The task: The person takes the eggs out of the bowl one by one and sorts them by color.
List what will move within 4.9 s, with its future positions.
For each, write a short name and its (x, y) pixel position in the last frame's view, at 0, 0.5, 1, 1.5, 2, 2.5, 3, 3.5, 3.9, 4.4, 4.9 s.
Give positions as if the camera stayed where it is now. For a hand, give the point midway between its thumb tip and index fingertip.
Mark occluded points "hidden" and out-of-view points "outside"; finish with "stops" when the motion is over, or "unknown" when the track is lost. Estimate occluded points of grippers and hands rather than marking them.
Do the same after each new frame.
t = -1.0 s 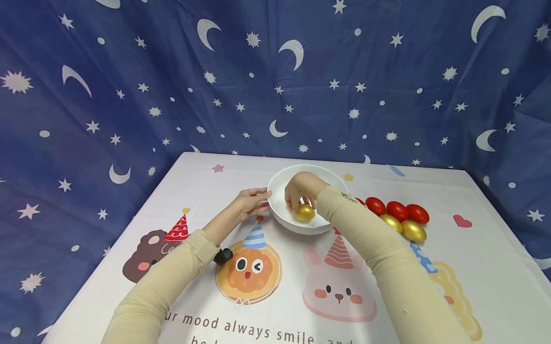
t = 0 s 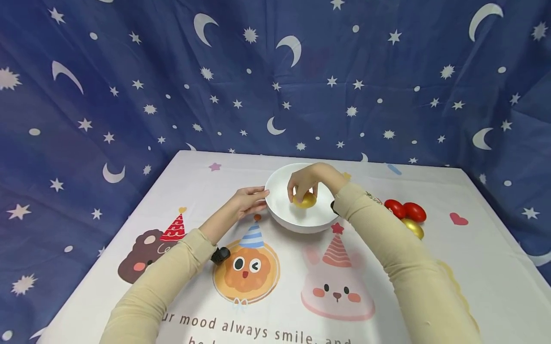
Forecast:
gold egg: (305, 200) (307, 189) (310, 185) (319, 189) (330, 196) (346, 203) (362, 209) (385, 218) (403, 227) (422, 233) (435, 232)
right hand: (296, 201) (296, 189) (299, 185) (306, 189) (319, 195) (335, 199) (349, 204) (372, 215) (389, 225) (409, 231) (423, 228)

